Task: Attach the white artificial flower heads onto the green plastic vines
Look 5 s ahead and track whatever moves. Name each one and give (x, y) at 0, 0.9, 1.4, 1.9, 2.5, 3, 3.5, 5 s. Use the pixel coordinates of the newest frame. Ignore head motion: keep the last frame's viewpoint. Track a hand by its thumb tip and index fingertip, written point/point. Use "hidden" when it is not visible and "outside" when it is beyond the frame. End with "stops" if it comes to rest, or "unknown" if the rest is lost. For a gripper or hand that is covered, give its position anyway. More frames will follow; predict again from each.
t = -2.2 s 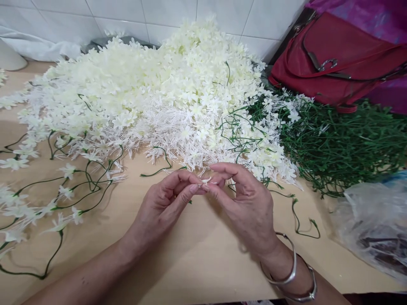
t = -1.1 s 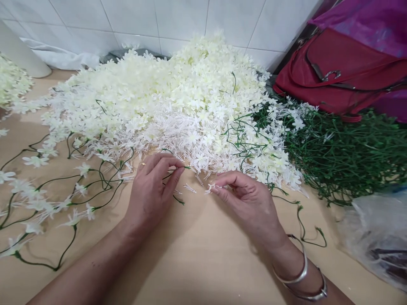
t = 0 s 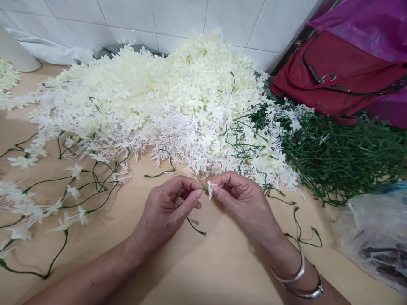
green plastic vine: (188, 215) (187, 216) (188, 212) (188, 213) (187, 219) (186, 219) (190, 227) (186, 234)
white flower head: (210, 189) (206, 186) (211, 185) (209, 187) (202, 192) (203, 193) (209, 194) (205, 192)
left hand: (199, 191)/(199, 193) (199, 189)/(198, 192) (195, 186)/(200, 183) (201, 190)/(200, 191) (195, 192)/(198, 196) (200, 192)/(202, 193) (200, 195)/(201, 207) (197, 193)/(194, 209)
right hand: (209, 187)/(211, 189) (204, 185)/(208, 190) (208, 183)/(211, 185) (207, 186)/(211, 187) (202, 192)/(207, 193) stops

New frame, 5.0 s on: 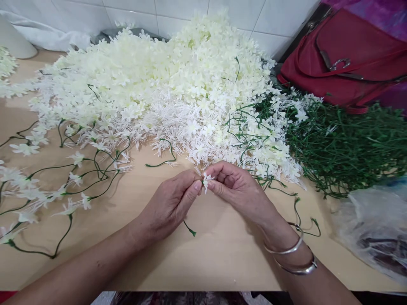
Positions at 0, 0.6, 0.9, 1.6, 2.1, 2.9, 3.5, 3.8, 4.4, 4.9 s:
green plastic vine: (187, 220) (187, 222) (188, 223) (169, 203) (177, 161) stops
white flower head: (206, 180) (208, 182) (211, 186) (178, 160) hidden hidden hidden hidden hidden hidden
white flower head: hidden hidden hidden (217, 188) (219, 175) (189, 167) (200, 166) (206, 172) (201, 168) (203, 167)
left hand: (198, 181)/(195, 198) (199, 184)/(197, 198) (202, 188)/(201, 201) (169, 165)/(175, 180) (157, 155)/(148, 151) (185, 169)/(188, 162) (199, 172)/(202, 166) (203, 178)/(211, 171) (202, 171)/(201, 167) (202, 171)/(201, 164)
right hand: (205, 182)/(205, 178) (206, 182)/(207, 181) (210, 184)/(211, 187) (217, 185)/(223, 181) (222, 178)/(219, 176) (193, 187)/(188, 180) (208, 178)/(199, 171) (209, 179)/(201, 179) (212, 178)/(196, 174) (221, 174)/(221, 175)

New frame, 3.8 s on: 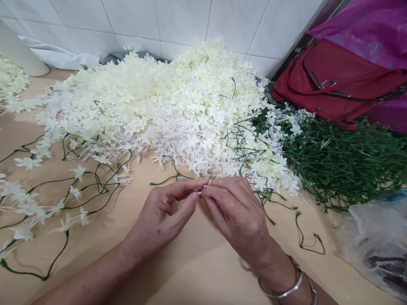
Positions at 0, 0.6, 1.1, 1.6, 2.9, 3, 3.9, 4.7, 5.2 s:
green plastic vine: (176, 176) (176, 176) (176, 176) (176, 176) (176, 176) (176, 176) (183, 183) (179, 190) (191, 192)
white flower head: hidden hidden hidden hidden (204, 189) (204, 189) (202, 180) (155, 175) hidden
white flower head: (205, 186) (200, 182) (202, 181) (204, 188) (225, 178) (223, 177) (222, 178) (219, 183) (215, 191)
left hand: (202, 193)/(210, 186) (201, 186)/(200, 181) (201, 185)/(200, 178) (203, 194)/(207, 187) (164, 167)/(169, 163) (168, 173)/(174, 172) (174, 192)/(177, 193) (186, 191)/(189, 181) (194, 194)/(195, 196)
right hand: (208, 193)/(200, 194) (211, 193)/(195, 189) (220, 189)/(219, 191) (210, 193)/(208, 197) (231, 179)/(231, 183) (231, 178)/(231, 181) (230, 179)/(229, 181) (222, 183)/(223, 182) (215, 190)/(216, 189)

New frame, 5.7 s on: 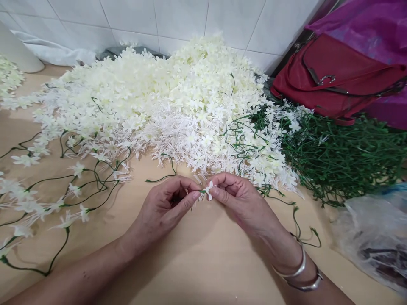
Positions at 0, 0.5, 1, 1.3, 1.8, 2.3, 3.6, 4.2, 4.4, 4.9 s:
green plastic vine: (194, 193) (193, 195) (188, 198) (187, 199) (188, 197) (187, 198) hidden hidden hidden hidden
green plastic vine: (172, 173) (172, 173) (172, 173) (172, 173) (172, 173) (172, 173) (172, 173) (172, 173) (177, 174) (195, 178)
left hand: (198, 194)/(198, 196) (198, 195)/(197, 197) (199, 196)/(197, 197) (201, 195)/(198, 201) (199, 191)/(198, 194) (200, 195)/(198, 197) (132, 176)/(123, 158) (167, 175)/(161, 173) unknown
right hand: (209, 189)/(208, 189) (205, 192)/(208, 193) (202, 194)/(207, 195) (201, 195)/(205, 197) (209, 190)/(207, 182) (205, 190)/(208, 190) (194, 201)/(187, 193) (217, 178)/(210, 183) (227, 173)/(216, 170) (221, 178)/(213, 181)

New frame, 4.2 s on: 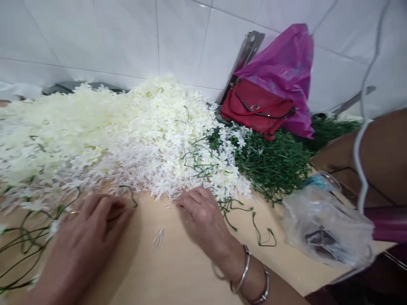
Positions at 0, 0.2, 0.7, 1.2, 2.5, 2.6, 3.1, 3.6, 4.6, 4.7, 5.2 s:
green plastic vine: (132, 197) (135, 200) (145, 214) (131, 224) (133, 249) (133, 247) (131, 238) (129, 230) (142, 248) (142, 248) (142, 252)
white flower head: hidden hidden hidden hidden (170, 200) (174, 204) (176, 204) (185, 199) (174, 217) (173, 218) (171, 222)
right hand: (181, 202)/(176, 209) (188, 196)/(178, 195) (182, 203)/(174, 208) (181, 203)/(176, 203) (182, 203)/(187, 203) (182, 204)/(185, 204) (181, 207)/(183, 194) (185, 199)/(190, 204) (171, 218)/(176, 220) (171, 219)/(176, 220) (168, 223)/(174, 221)

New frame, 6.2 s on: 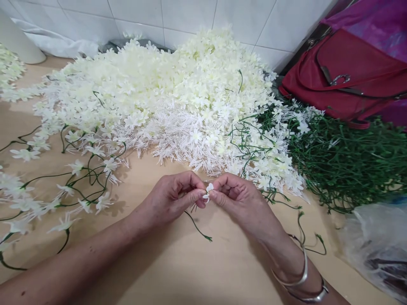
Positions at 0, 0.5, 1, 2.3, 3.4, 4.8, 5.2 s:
green plastic vine: (191, 216) (187, 209) (187, 211) (177, 208) stops
white flower head: (208, 191) (210, 189) (209, 191) (196, 186) stops
white flower head: hidden hidden hidden hidden (230, 161) (241, 172) (249, 172)
left hand: (206, 192)/(202, 196) (206, 187)/(207, 189) (205, 188)/(205, 193) (189, 165)/(192, 166) (233, 162)/(222, 161) (229, 164)/(229, 160) (177, 206)/(187, 206)
right hand: (206, 191)/(211, 194) (210, 190)/(211, 189) (208, 189)/(212, 190) (243, 170)/(235, 167) (245, 176)/(247, 174) (247, 171)/(251, 174) (247, 170)/(253, 173)

